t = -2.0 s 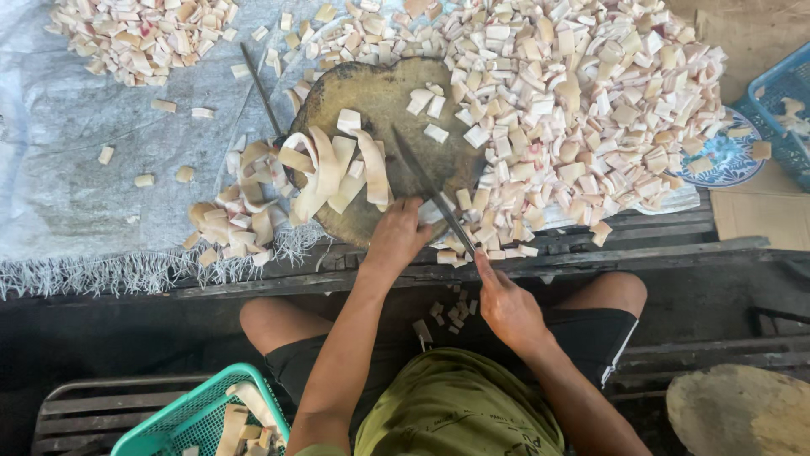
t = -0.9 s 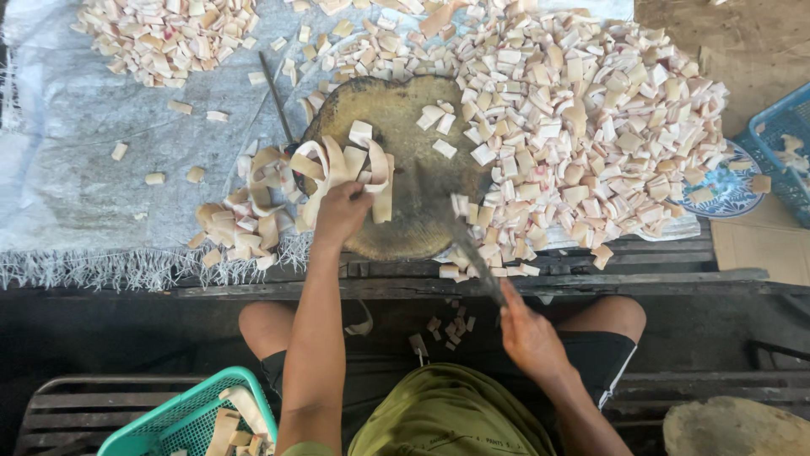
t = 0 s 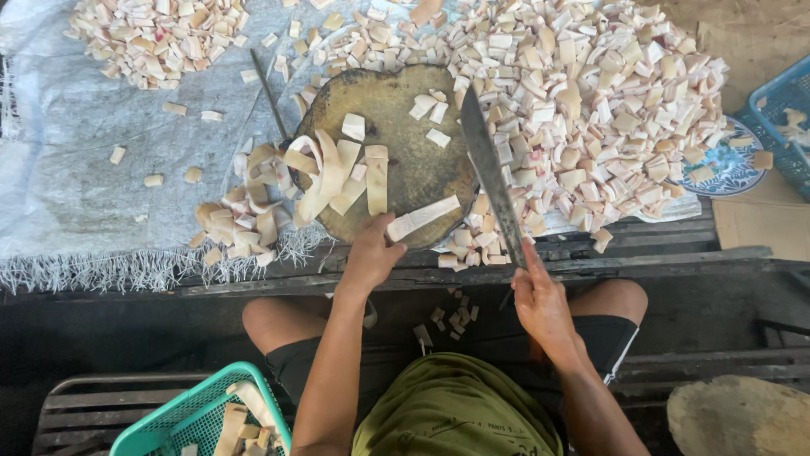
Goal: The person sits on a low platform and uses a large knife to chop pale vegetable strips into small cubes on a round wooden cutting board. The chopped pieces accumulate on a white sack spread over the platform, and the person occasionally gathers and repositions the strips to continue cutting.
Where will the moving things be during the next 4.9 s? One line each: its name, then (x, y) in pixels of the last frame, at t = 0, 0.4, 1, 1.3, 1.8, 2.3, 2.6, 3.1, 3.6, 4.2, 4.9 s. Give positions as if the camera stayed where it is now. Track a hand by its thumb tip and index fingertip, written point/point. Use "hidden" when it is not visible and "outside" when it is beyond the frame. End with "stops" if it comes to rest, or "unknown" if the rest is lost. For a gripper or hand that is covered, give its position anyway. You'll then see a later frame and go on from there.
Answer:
large knife: (497, 196) (464, 210) (488, 183) (456, 209) (473, 197) (463, 211) (451, 264) (487, 218) (491, 214) (468, 209) (502, 172)
flat tan strip: (377, 180) (377, 180) (377, 180) (377, 180) (377, 180) (377, 180) (380, 182) (385, 186) (441, 205) (442, 212) (437, 221)
left hand: (402, 245)/(392, 216) (395, 242)/(397, 223) (407, 238)/(407, 219) (411, 235)/(412, 214) (421, 230)/(420, 210) (400, 224)/(383, 202) (380, 215)/(373, 199) (391, 205)/(380, 182) (422, 245)/(439, 225) (414, 241)/(415, 224) (410, 243)/(420, 232)
right hand: (523, 277)/(529, 240) (495, 287)/(497, 246) (513, 276)/(523, 241) (495, 289)/(496, 249) (507, 284)/(510, 245) (497, 297)/(502, 258) (495, 335)/(493, 293) (519, 290)/(520, 258) (520, 291)/(523, 256) (508, 283)/(504, 258) (529, 279)/(541, 244)

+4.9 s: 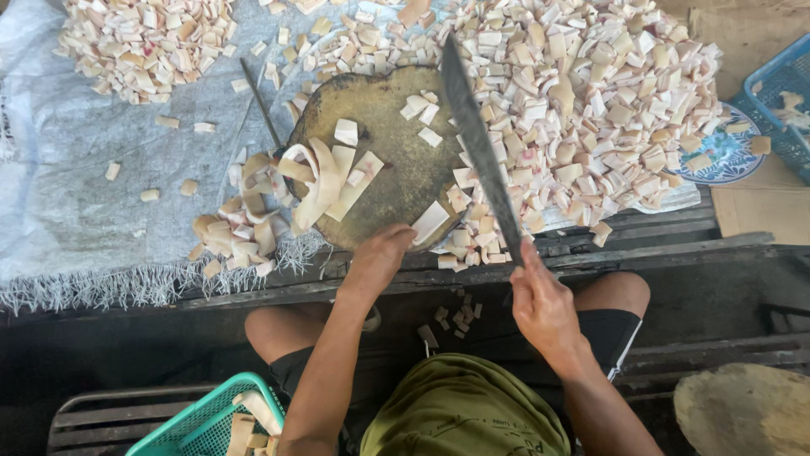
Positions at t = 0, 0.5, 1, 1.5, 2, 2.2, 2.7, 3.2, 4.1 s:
large knife: (489, 171) (479, 180) (448, 230) (476, 210) (475, 206) (479, 203) (444, 221) (485, 176) (471, 191)
flat tan strip: (428, 223) (423, 223) (417, 235) hidden hidden hidden hidden hidden hidden
pale strip with pink mark: (354, 186) (354, 186) (355, 186) (367, 183) (403, 175) (430, 212) (430, 219) (434, 210) (418, 230)
left hand: (402, 246)/(412, 235) (405, 244)/(413, 238) (364, 220)/(356, 201) (371, 202)/(352, 182) (389, 210)/(405, 179) (414, 242)/(434, 217) (406, 240)/(417, 233) (422, 233)/(426, 217) (392, 255)/(404, 242)
right hand: (521, 277)/(531, 242) (511, 287)/(521, 254) (496, 321)/(498, 281) (512, 282)/(512, 249) (510, 282)/(510, 246) (517, 281)/(516, 244) (491, 295)/(484, 259) (514, 279)/(523, 253) (511, 291)/(515, 253)

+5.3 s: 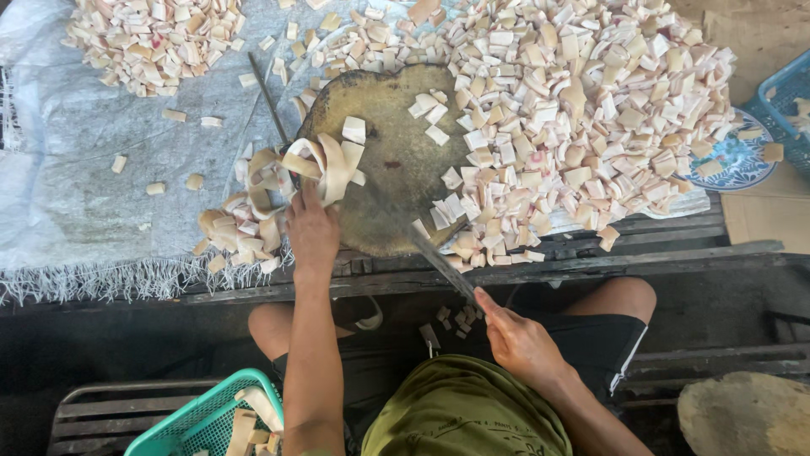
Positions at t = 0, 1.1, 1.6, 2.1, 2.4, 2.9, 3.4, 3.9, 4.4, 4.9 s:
large knife: (433, 253) (481, 196) (482, 194) (483, 196) (484, 196) (531, 153) (491, 165) (454, 207) (442, 210) (441, 215)
long pale strip: (348, 161) (380, 152) (412, 181) (403, 167) (440, 185) (441, 206) (440, 211) (433, 219) (424, 224) (427, 222)
long wavy pale strip: (333, 171) (372, 141) (397, 186) (346, 175) stops
left hand: (338, 209)/(311, 182) (368, 207)/(391, 179) (380, 201)/(375, 188) (430, 189)/(389, 168) (420, 213)/(427, 187) (416, 230)/(417, 202) (421, 234)/(419, 205) (411, 242)/(408, 216) (418, 241)/(413, 215) (405, 237)/(393, 207)
right hand: (491, 328)/(481, 286) (515, 266)/(515, 230) (515, 266)/(516, 230) (514, 268)/(514, 233) (516, 274)/(517, 236) (538, 264)/(559, 239) (514, 264)/(526, 234) (491, 285)/(489, 260) (485, 288)/(478, 271) (486, 297)/(485, 258)

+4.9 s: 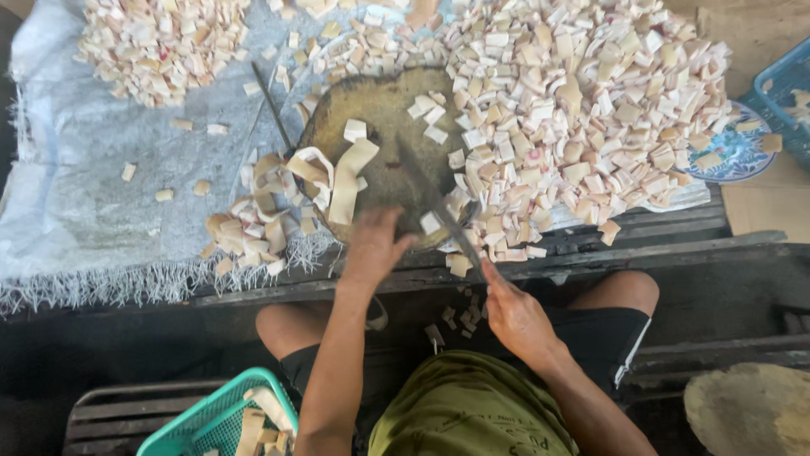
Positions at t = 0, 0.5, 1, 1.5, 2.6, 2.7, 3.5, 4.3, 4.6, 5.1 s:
large knife: (444, 215) (476, 211) (478, 202) (497, 173) (488, 168) (458, 203) (489, 164) (471, 178) (438, 223) (435, 230)
long wavy pale strip: (347, 179) (354, 173) (383, 179) (427, 217) (422, 230) (422, 231) (427, 226) (426, 224) (422, 232) (410, 229)
left hand: (409, 238)/(396, 208) (360, 213)/(334, 188) (393, 217)/(398, 193) (387, 249)/(403, 227) (398, 266)/(396, 240) (396, 266)/(393, 241) (411, 250)/(406, 232) (419, 242)/(412, 225) (418, 242)/(412, 220) (366, 219)/(339, 195)
right hand: (491, 296)/(489, 257) (516, 283)/(515, 248) (515, 270)/(513, 237) (534, 271)/(541, 237) (520, 273)/(527, 241) (497, 283)/(495, 248) (515, 272)/(529, 240) (503, 278)/(511, 243) (490, 297)/(489, 254) (477, 297)/(478, 255)

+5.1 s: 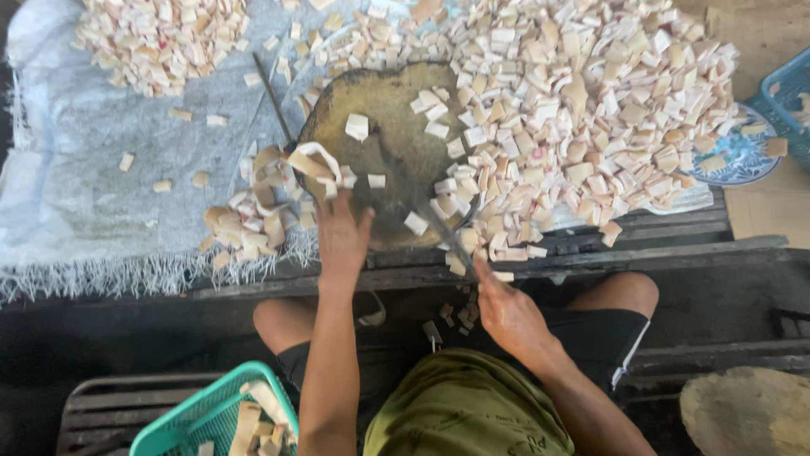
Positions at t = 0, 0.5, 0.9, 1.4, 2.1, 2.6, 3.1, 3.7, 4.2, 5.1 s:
large knife: (440, 225) (464, 221) (478, 198) (483, 196) (430, 237) (485, 191) (519, 165) (446, 213) (443, 213) (432, 222)
long looped tan strip: (315, 165) (324, 156) (309, 159) (396, 199) (358, 248) (434, 211) (434, 217) (428, 223) (428, 224) (420, 228)
tan half strip: hidden hidden hidden hidden (364, 192) (422, 149) stops
left hand: (371, 212)/(345, 186) (341, 181)/(325, 162) (292, 156)/(276, 139) (402, 248)/(409, 233) (335, 262)/(336, 249) (412, 235)/(420, 221) (409, 247)/(413, 232) (408, 242)/(407, 231) (411, 234)/(410, 230) (392, 225)/(387, 220)
right hand: (481, 294)/(483, 253) (513, 293)/(511, 257) (518, 264)/(516, 227) (524, 271)/(523, 238) (500, 280)/(483, 248) (526, 257)/(520, 222) (535, 278)/(538, 272) (499, 295)/(491, 257) (493, 293)/(486, 254) (483, 299)/(477, 259)

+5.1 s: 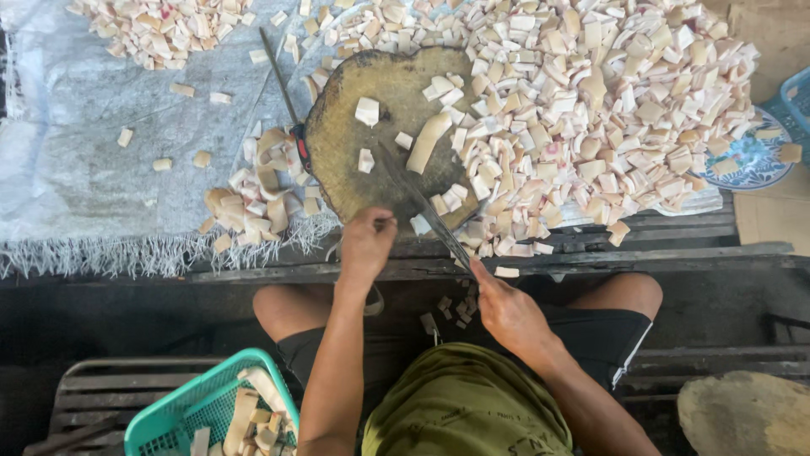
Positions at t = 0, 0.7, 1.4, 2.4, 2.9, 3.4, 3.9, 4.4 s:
large knife: (433, 218) (522, 168) (533, 192) (509, 162) (491, 171) (471, 184) (447, 211) (444, 242)
tan half strip: (428, 142) (428, 142) (436, 155) (436, 216) (437, 217) (436, 216) (431, 223) hidden
left hand: (392, 221)/(387, 215) (407, 170)/(387, 156) (410, 186)/(422, 167) (418, 237)/(413, 217) (420, 238)/(414, 221) (423, 234)/(417, 217) (419, 240)/(406, 218) (387, 227)/(376, 216)
right hand: (483, 297)/(479, 257) (544, 246)/(550, 212) (543, 274)/(554, 236) (525, 274)/(544, 250) (512, 275)/(527, 249) (502, 278)/(511, 252) (491, 295)/(490, 259) (505, 310)/(496, 273)

